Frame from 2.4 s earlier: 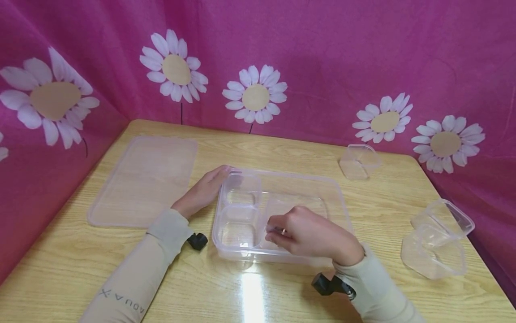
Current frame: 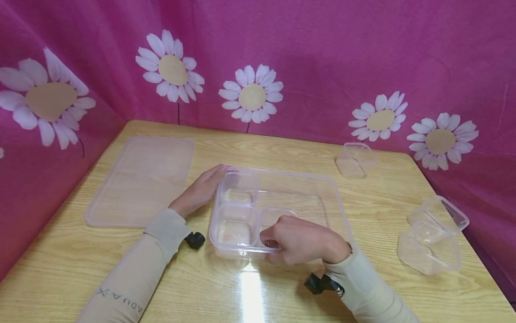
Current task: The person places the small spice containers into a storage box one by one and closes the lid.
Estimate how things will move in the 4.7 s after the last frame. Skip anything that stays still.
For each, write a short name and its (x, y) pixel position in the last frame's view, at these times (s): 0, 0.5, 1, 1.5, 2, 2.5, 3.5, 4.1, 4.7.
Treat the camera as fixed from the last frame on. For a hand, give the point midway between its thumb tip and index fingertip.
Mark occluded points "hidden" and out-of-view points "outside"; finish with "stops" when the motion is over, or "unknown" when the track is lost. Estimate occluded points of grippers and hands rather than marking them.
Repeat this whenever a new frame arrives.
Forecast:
right hand: (276, 248) (276, 249) (276, 248) (276, 249) (279, 248) (279, 251) (277, 252) (274, 242) (302, 207)

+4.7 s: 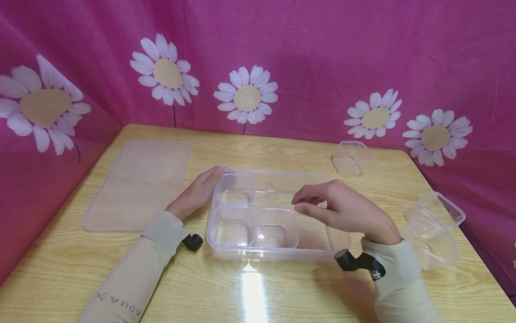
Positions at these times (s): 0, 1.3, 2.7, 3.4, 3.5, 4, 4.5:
small clear plastic spice container: (352, 158) (350, 157) (351, 165) (348, 170) (348, 170) (346, 166) (347, 155)
right hand: (297, 206) (349, 157) (346, 168) (341, 174) (340, 175) (341, 169) (340, 164)

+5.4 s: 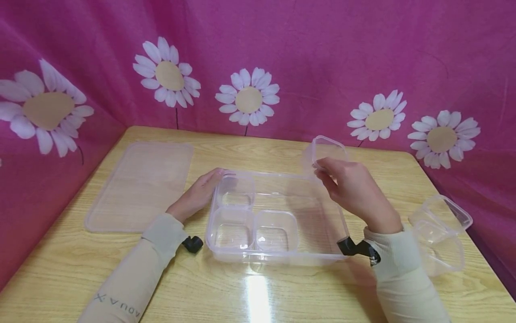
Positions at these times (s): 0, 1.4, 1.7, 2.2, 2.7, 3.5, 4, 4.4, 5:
small clear plastic spice container: (324, 158) (294, 174) (287, 183) (280, 190) (273, 192) stops
right hand: (318, 173) (293, 190) (285, 197) (277, 201) (270, 205) (269, 208) (271, 210) (273, 211) (273, 214)

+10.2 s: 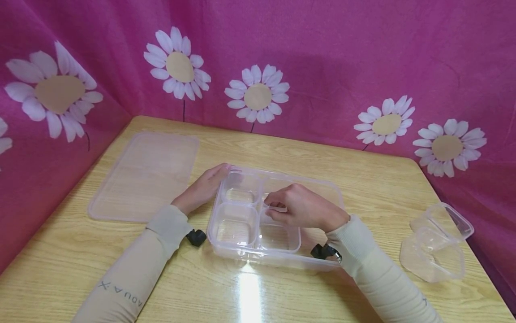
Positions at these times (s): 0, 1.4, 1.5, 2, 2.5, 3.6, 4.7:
right hand: (270, 210) (285, 184) (288, 182) (308, 177) (323, 177) (373, 193) (402, 221)

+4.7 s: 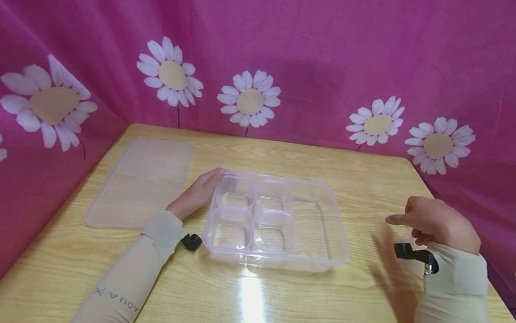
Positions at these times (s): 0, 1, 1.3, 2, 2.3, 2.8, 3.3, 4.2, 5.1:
small clear plastic spice container: hidden (402, 238) (398, 232) (383, 226) (377, 223) (370, 216) (368, 207) stops
right hand: (394, 219) (380, 219) (378, 217) (366, 216) (361, 217) (357, 216) (353, 218) stops

